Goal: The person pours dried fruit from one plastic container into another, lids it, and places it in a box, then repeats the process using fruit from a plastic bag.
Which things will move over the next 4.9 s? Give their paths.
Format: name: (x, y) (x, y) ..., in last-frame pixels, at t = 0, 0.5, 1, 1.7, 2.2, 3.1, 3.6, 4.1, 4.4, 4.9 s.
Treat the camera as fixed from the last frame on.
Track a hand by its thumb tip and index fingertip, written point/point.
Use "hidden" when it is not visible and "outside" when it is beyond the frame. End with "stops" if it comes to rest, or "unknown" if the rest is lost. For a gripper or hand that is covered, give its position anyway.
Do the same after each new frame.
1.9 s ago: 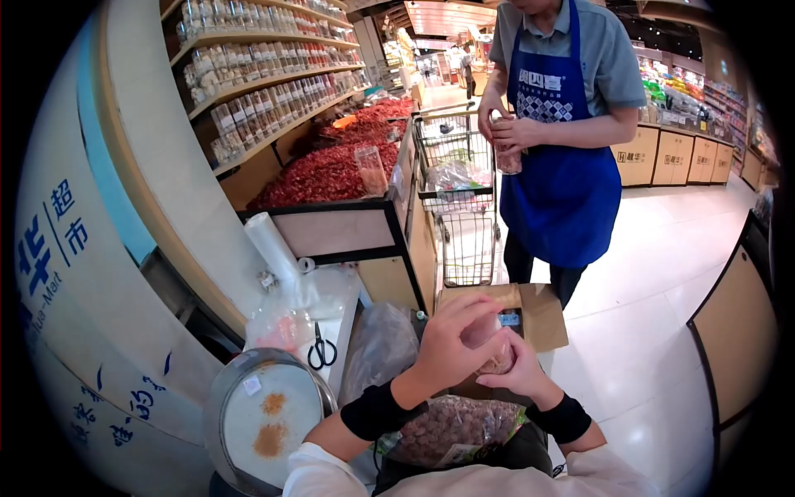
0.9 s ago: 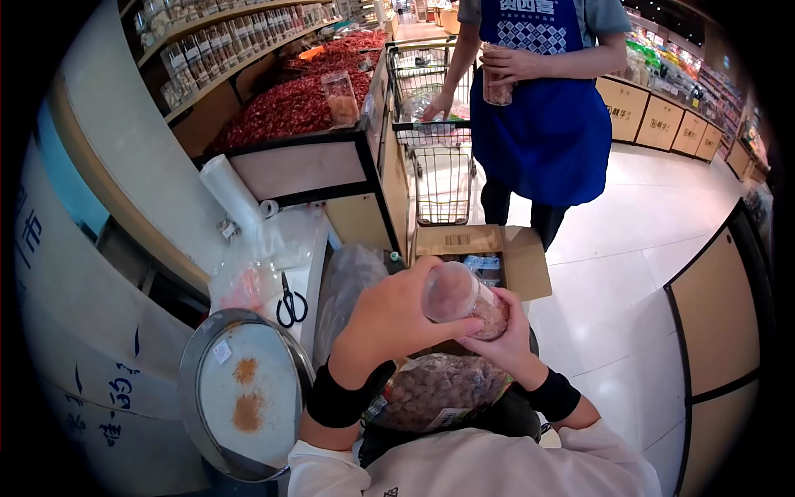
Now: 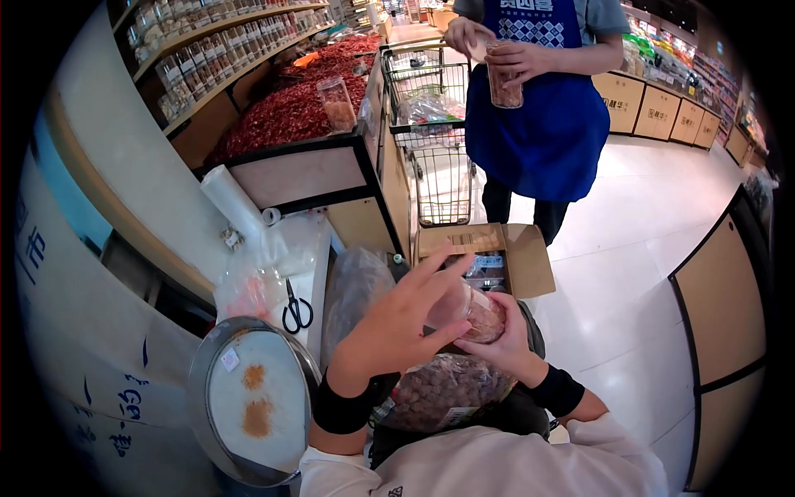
clear plastic jar full of dried fruit: (476, 316) (469, 318) (468, 317) (530, 247) (487, 226) (488, 202) (485, 222) (490, 230) (508, 239) (518, 245)
clear round plastic lid: (447, 302) (439, 295) (418, 276) (434, 308) (448, 295) (295, 349) hidden hidden hidden hidden
left hand: (471, 325)/(461, 256) (453, 278)/(430, 255) (423, 268)/(412, 254) (409, 285)/(432, 274) (425, 243)/(469, 236) (308, 353)/(275, 320) (305, 396)/(276, 367) (298, 257)/(283, 245) (344, 159)/(316, 159) (357, 100)/(312, 103)
right hand: (458, 340)/(488, 291) (454, 345)/(485, 295) (458, 345)/(485, 295) (531, 283)/(516, 242) (475, 259)/(479, 219) (479, 233)/(480, 207) (469, 264)/(481, 220) (472, 273)/(485, 224) (493, 279)/(505, 229) (498, 279)/(511, 240)

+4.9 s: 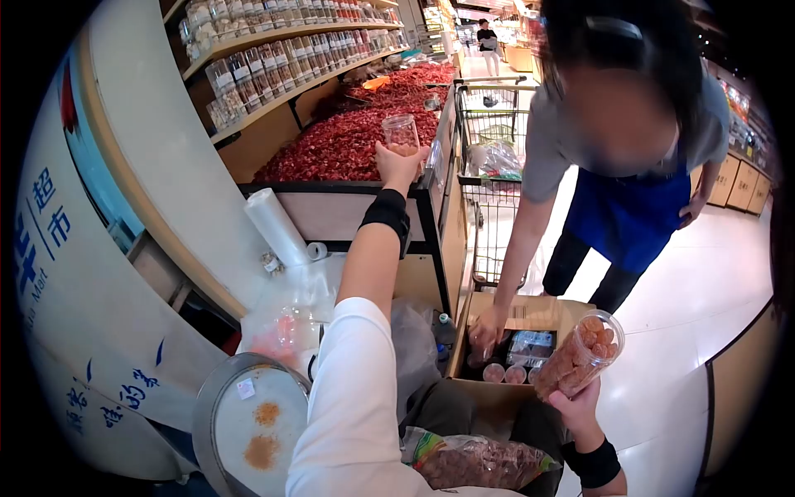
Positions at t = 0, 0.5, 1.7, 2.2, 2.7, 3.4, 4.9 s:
clear plastic jar full of dried fruit: (580, 357) (558, 356) (535, 350) (537, 349) (534, 351) (530, 353) hidden
clear plastic jar partly filled with dried fruit: (401, 139) (409, 155) (503, 290) (495, 295) (484, 293) (480, 293) (475, 292)
left hand: (428, 146)/(377, 139) (437, 176)/(396, 146) (508, 297)/(530, 271) (492, 288)/(521, 270) (490, 295)/(509, 264) (484, 293)/(507, 269) (481, 293)/(495, 274)
right hand: (550, 395)/(573, 346) (532, 389)/(559, 342) (516, 390)/(549, 349) (515, 390)/(550, 347) stops

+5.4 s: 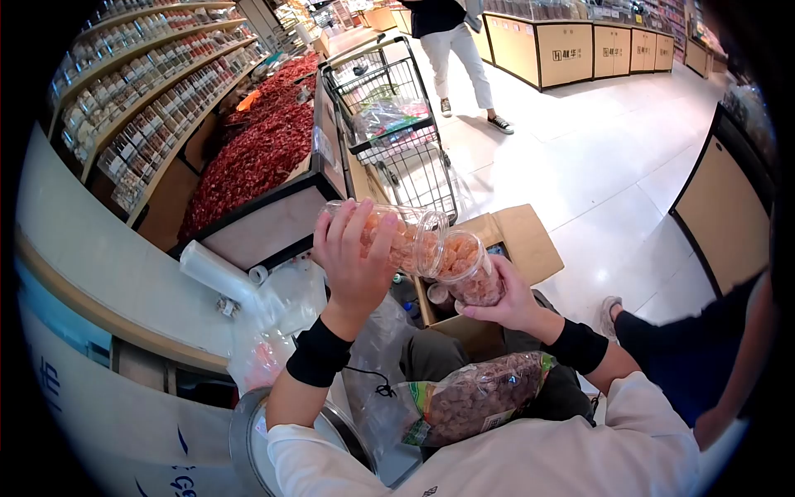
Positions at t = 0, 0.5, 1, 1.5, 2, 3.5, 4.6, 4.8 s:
clear plastic jar partly filled with dried fruit: (380, 237) (386, 240) (388, 244) (389, 244) (374, 245) (369, 243) (382, 257) (376, 247)

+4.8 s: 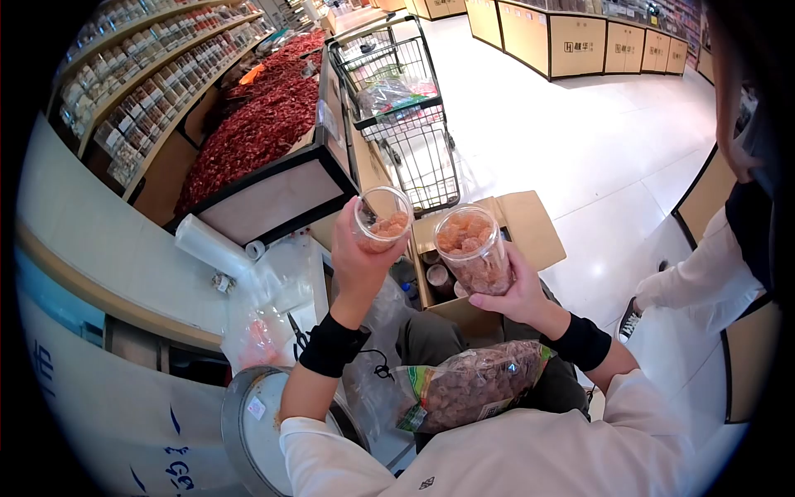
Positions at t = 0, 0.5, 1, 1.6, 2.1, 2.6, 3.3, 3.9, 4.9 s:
clear plastic jar full of dried fruit: (473, 251) (483, 254) (472, 260) (471, 261) (468, 267) (465, 267) (466, 267) (433, 281) (293, 445)
clear plastic jar partly filled with dried fruit: (380, 222) (384, 228) (382, 224) (381, 217) (387, 224) (382, 224) (375, 229) (322, 275) outside
left hand: (400, 232)/(361, 197) (417, 242)/(373, 206) (398, 217)/(388, 194) (399, 211)/(396, 194) (406, 221)/(402, 199) (406, 223)/(404, 204) (395, 229)/(389, 205) (339, 289)/(285, 248) outside
right hand: (470, 299)/(483, 243) (477, 303)/(491, 242) (468, 303)/(482, 249) (469, 303)/(484, 248) (466, 310)/(480, 254) (463, 310)/(478, 254) (460, 311)/(476, 254) (437, 328)/(439, 269) (318, 464)/(282, 427)

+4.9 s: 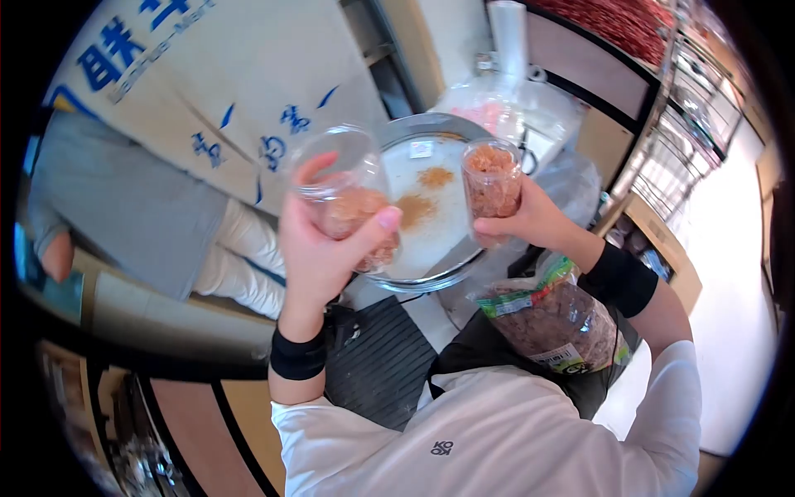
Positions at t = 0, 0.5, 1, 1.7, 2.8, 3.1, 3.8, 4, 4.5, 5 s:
clear plastic jar full of dried fruit: (493, 189) (419, 232) (419, 240) (417, 242) (403, 226) stops
clear plastic jar partly filled with dried fruit: (347, 201) (299, 230) (280, 259) (199, 412) (324, 262) (410, 222) (426, 203) stops
left hand: (394, 214)/(337, 155) (325, 247)/(275, 208) (307, 272)/(256, 218) (201, 453)/(155, 354) (320, 268)/(299, 212) (445, 239)/(392, 193) (425, 236)/(370, 195) (425, 233)/(376, 194) (421, 231)/(384, 195) (422, 233)/(388, 196)
right hand: (478, 227)/(477, 173) (419, 259)/(409, 205) (418, 265)/(404, 216) (417, 246)/(410, 209) (427, 256)/(440, 210) (448, 283)/(445, 187) (458, 233)/(431, 174) (456, 234)/(424, 177) (455, 235)/(428, 180) (457, 233)/(434, 177)

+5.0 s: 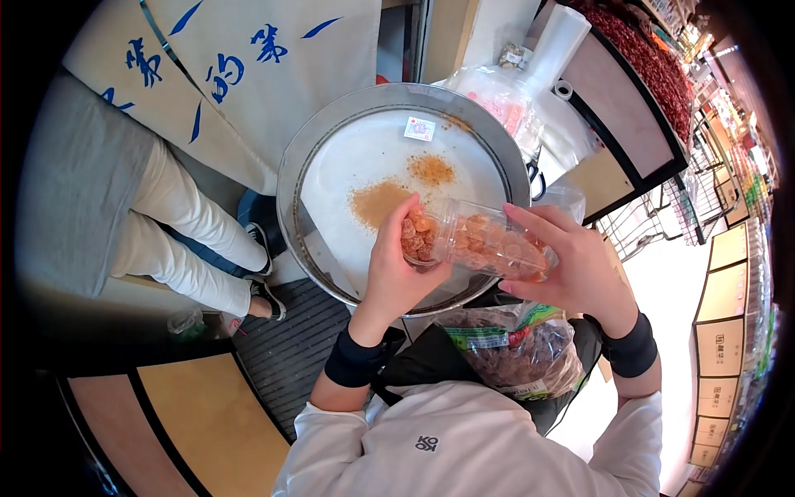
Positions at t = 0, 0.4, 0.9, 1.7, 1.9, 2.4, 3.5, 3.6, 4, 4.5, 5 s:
clear plastic jar full of dried fruit: (419, 239) (423, 240) (420, 241) (411, 255) (410, 254) (421, 265) (428, 266) (429, 266) (430, 268) (472, 277) (619, 345)
clear round plastic lid: hidden hidden hidden (469, 229) (469, 229) (460, 240) (437, 253) (437, 252) (437, 252) (514, 269) (681, 372)
clear plastic jar partly filled with dried fruit: (492, 241) (499, 246) (535, 178) (489, 176) stops
left hand: (448, 256)/(416, 195) (444, 257)/(412, 193) (450, 261)/(398, 192) (442, 274)/(379, 208) (440, 278)/(384, 211) (449, 282)/(389, 210) (454, 282)/(394, 203) (454, 283)/(400, 205) (453, 285)/(410, 215) (493, 292)/(471, 219) (625, 372)/(641, 291)
right hand: (514, 282)/(510, 205) (511, 290)/(519, 214) (532, 210)/(539, 164) (479, 210)/(509, 167) (488, 242)/(500, 217) (463, 257)/(449, 220) (442, 288)/(430, 223) (443, 289)/(431, 223) (447, 292)/(432, 223) (500, 308)/(505, 223) (632, 389)/(675, 321)

